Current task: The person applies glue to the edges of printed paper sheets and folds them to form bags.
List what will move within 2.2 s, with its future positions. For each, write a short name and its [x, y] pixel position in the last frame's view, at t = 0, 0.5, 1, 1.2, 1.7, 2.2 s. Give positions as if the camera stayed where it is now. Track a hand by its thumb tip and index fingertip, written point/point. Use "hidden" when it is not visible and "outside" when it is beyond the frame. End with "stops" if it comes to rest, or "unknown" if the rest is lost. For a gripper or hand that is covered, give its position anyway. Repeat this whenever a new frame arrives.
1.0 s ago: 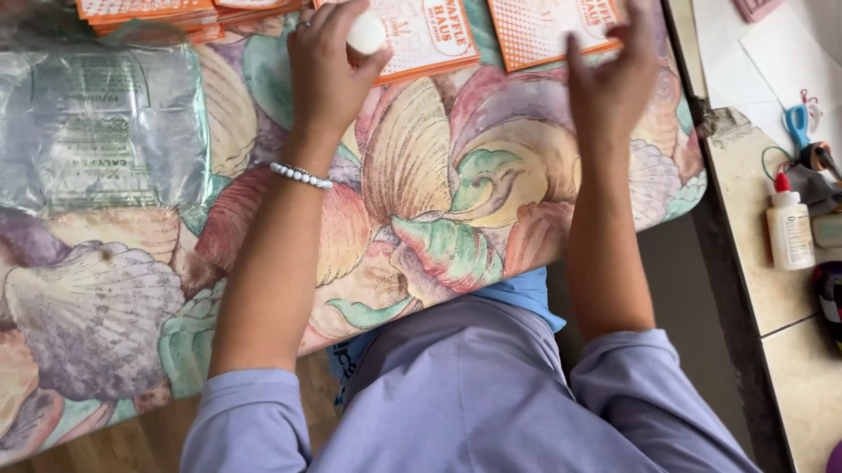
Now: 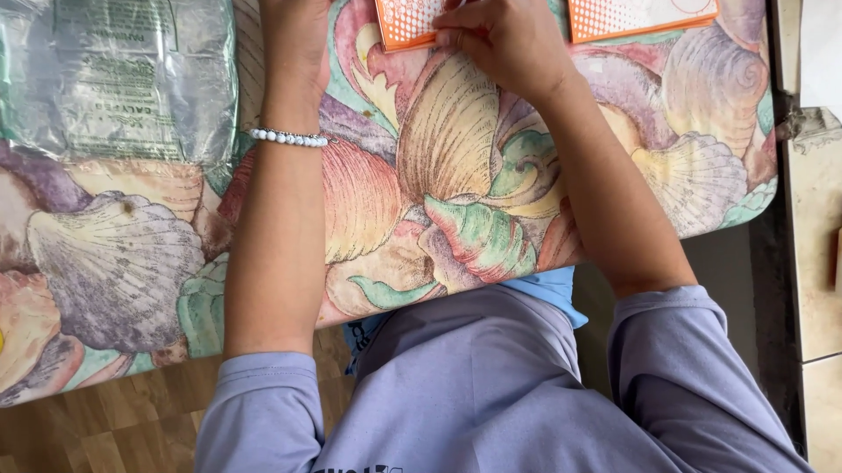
bunch of orange and white printed paper sheets: [432, 13] [462, 11] [493, 9] [570, 26] [527, 156] [540, 197]
left hand: outside [335, 60]/[314, 75] outside/[354, 18] [394, 3]/[361, 21] [439, 100]/[498, 139] [494, 242]/[477, 206]

